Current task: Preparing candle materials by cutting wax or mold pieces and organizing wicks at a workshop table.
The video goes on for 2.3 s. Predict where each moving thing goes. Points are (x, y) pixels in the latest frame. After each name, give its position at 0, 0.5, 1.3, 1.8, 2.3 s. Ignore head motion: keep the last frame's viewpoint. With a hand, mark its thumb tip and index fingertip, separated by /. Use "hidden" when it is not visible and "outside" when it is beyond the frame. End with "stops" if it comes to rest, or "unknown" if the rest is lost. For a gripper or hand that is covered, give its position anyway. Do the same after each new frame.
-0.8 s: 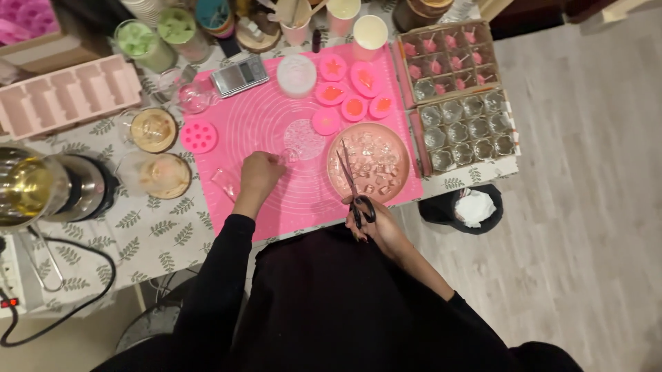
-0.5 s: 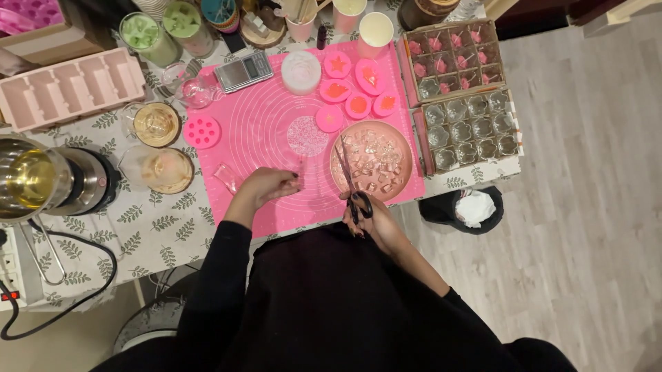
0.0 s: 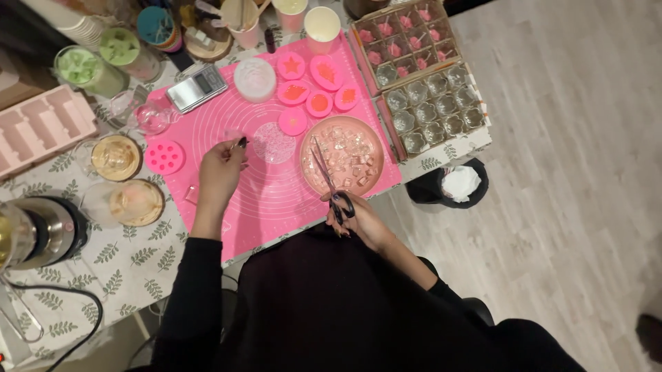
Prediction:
black-handled scissors: (332, 189) (339, 188) (354, 182) stops
clear gel wax strip: (241, 152) (305, 143) (332, 143) (341, 140) (318, 143)
left hand: (239, 144)/(244, 146) (297, 135)/(288, 134) (323, 138)/(322, 142) (331, 138)/(331, 143) (317, 145)/(309, 138)
right hand: (338, 197)/(324, 199) (356, 196)/(329, 203) (370, 189)/(346, 197) (364, 190)/(345, 190) (363, 190)/(347, 196)

